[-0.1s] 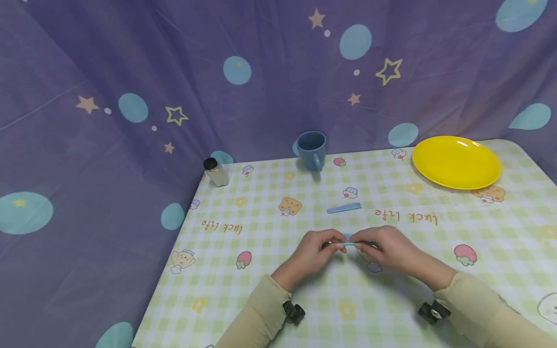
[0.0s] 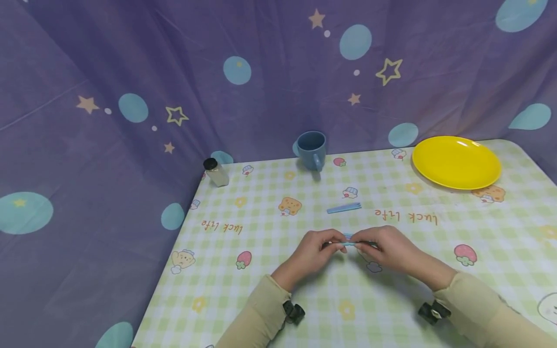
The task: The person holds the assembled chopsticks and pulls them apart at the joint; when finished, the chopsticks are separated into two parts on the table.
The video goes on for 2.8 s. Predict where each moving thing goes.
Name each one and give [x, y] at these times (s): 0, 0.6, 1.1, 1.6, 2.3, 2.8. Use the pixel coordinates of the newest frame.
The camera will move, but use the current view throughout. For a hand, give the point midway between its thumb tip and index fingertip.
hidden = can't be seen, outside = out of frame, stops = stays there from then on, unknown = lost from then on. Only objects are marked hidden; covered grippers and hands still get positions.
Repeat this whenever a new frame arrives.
light blue chopstick tip section: [336, 243] [326, 239] [320, 226] [331, 213] [345, 208] [345, 208]
light blue chopstick handle section: [364, 244] [379, 235] [378, 228] [363, 230] stops
left hand: [340, 245] [327, 238] [316, 228] [326, 217] [333, 213] [332, 213]
right hand: [346, 245] [366, 236] [373, 232] [359, 232] [355, 232] [355, 232]

